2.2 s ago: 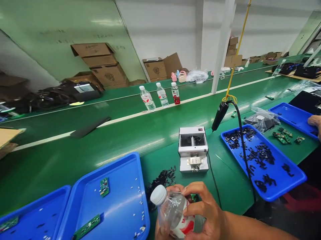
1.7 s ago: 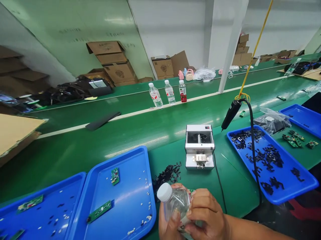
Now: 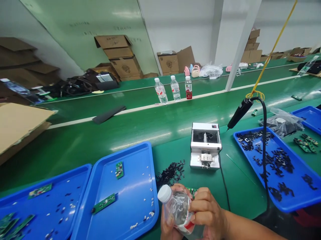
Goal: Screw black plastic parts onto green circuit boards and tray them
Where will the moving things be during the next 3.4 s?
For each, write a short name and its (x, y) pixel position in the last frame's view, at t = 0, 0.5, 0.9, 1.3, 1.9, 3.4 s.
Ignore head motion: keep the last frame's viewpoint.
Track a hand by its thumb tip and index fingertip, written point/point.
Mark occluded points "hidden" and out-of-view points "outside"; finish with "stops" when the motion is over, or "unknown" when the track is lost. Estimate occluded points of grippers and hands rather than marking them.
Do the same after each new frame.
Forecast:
clear water bottle with red and white label: (181, 211) (181, 210) (184, 211) (189, 218) (187, 218) (187, 207)
left hand: (170, 218)/(181, 193) (172, 217)/(185, 193) (174, 218)/(187, 191) (179, 220)/(190, 193) (177, 218)/(189, 192) (178, 197)/(182, 185)
right hand: outside/(191, 223) outside/(194, 221) (199, 239)/(201, 220) (201, 239)/(202, 220) (198, 230)/(198, 226) (200, 217)/(194, 214)

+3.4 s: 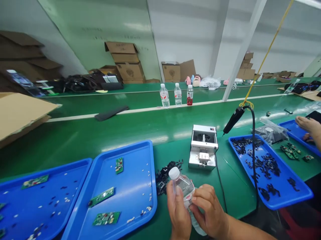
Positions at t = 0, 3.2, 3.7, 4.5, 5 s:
clear water bottle with red and white label: (187, 195) (198, 95) stops
right hand: (196, 207)/(192, 203) (202, 97)/(205, 96) unknown

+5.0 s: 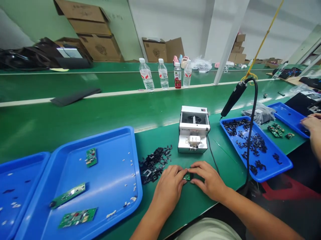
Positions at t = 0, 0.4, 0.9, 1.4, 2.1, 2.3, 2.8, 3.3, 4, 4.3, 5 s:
green circuit board: (186, 177) (178, 163) (179, 170) (182, 167) (181, 169) (181, 169) (181, 166) (183, 164) (183, 168) (184, 169) (182, 170)
left hand: (182, 179)/(188, 172) (181, 165)/(182, 159) (183, 173)/(182, 167) (181, 170)/(183, 160) (183, 170)/(188, 165) (183, 171)/(185, 164) (184, 168)/(184, 170) (183, 168)/(187, 157) (184, 171)/(187, 160) (184, 172)/(187, 159) (186, 172)/(189, 166)
right hand: (193, 182)/(188, 173) (191, 158)/(186, 157) (188, 164)/(185, 160) (188, 164)/(185, 160) (188, 165)/(185, 163) (188, 164)/(185, 162) (192, 160)/(188, 158) (191, 160)/(188, 158) (188, 163)/(186, 161) (188, 165)/(185, 162) (186, 171)/(185, 164)

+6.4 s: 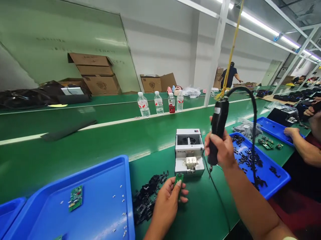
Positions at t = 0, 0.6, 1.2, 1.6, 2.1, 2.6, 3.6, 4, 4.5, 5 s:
green circuit board: (179, 183) (179, 175) (180, 176) (180, 175) (180, 176) (180, 175) (179, 176) (177, 178) (176, 177) (175, 184)
black electric screwdriver: (218, 130) (196, 144) (198, 145) (193, 145) (188, 149) (198, 139) (188, 144) (178, 144) (212, 152) (208, 162)
left hand: (185, 180)/(183, 183) (185, 172)/(184, 177) (183, 172)/(184, 178) (183, 173)/(184, 179) (183, 172)/(185, 178) (183, 173)/(184, 178) (182, 171)/(185, 179) (182, 173)/(183, 181) (182, 175)/(182, 179) (187, 181)/(183, 182)
right hand: (210, 135)/(212, 135) (183, 154)/(190, 145) (182, 153)/(198, 132) (178, 156)/(183, 153) (174, 162)/(180, 158) (185, 150)/(193, 145) (172, 155)/(180, 151) (163, 159)/(172, 148) (198, 159)/(208, 145) (194, 169)/(201, 156)

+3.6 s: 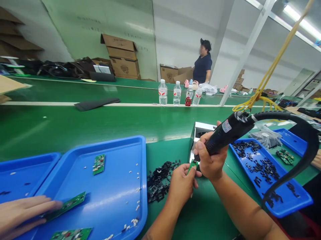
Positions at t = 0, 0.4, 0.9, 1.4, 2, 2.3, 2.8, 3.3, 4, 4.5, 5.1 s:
green circuit board: (192, 167) (190, 168) (190, 167) (189, 173) (202, 186) (202, 187) (201, 187) (175, 162) (177, 138) stops
green circuit board: (99, 164) (99, 164) (99, 164) (99, 164) (99, 164) (99, 164) (99, 164) (99, 164) (99, 164) (114, 152) (160, 155)
black electric screwdriver: (224, 135) (211, 133) (245, 150) (236, 159) (247, 156) (241, 156) (243, 158) (245, 147) (251, 139) (246, 132) (241, 122)
left hand: (198, 163)/(198, 172) (198, 165)/(197, 173) (197, 166)/(195, 170) (203, 173)/(197, 173) (206, 188)/(205, 190) (203, 190)/(205, 187) (198, 189)/(203, 188) (183, 159)/(179, 161) (156, 135)/(152, 135) (124, 149)/(119, 153) (164, 158)/(156, 154)
right hand: (198, 144)/(206, 141) (188, 146)/(198, 137) (221, 154)/(235, 142) (214, 163)/(223, 152) (225, 160)/(235, 147) (221, 161)/(231, 149) (221, 163)/(231, 150) (226, 156)/(230, 149) (235, 148)/(249, 137) (232, 140)/(245, 133) (192, 179)/(187, 171)

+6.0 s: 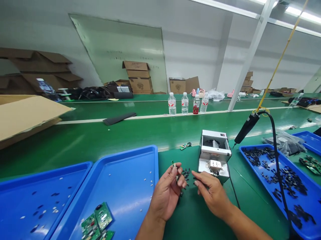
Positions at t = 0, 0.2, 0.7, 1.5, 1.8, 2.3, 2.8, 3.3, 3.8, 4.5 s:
green circuit board: (175, 170) (179, 170) (182, 173) (196, 181) (196, 180) (195, 182) (194, 180) (194, 180) (193, 181) (201, 186)
small black plastic part: (195, 178) (194, 180) (195, 181) (200, 173) (199, 174) (199, 175) (200, 174) (200, 175) (199, 175) hidden
left hand: (176, 167)/(181, 163) (181, 168)/(182, 165) (189, 169)/(179, 170) (199, 180)/(197, 171) (199, 180)/(199, 173) (197, 181)/(198, 170) (198, 181)/(202, 173) (197, 182)/(201, 174) (196, 181)/(200, 176) (202, 192)/(206, 191)
right hand: (196, 182)/(190, 173) (195, 183)/(194, 180) (194, 184)/(195, 181) (204, 174)/(199, 169) (201, 176)/(197, 173) (201, 176)/(199, 174) (201, 176)/(198, 176) (201, 177)/(197, 176) (201, 177)/(197, 176) (209, 188)/(208, 175)

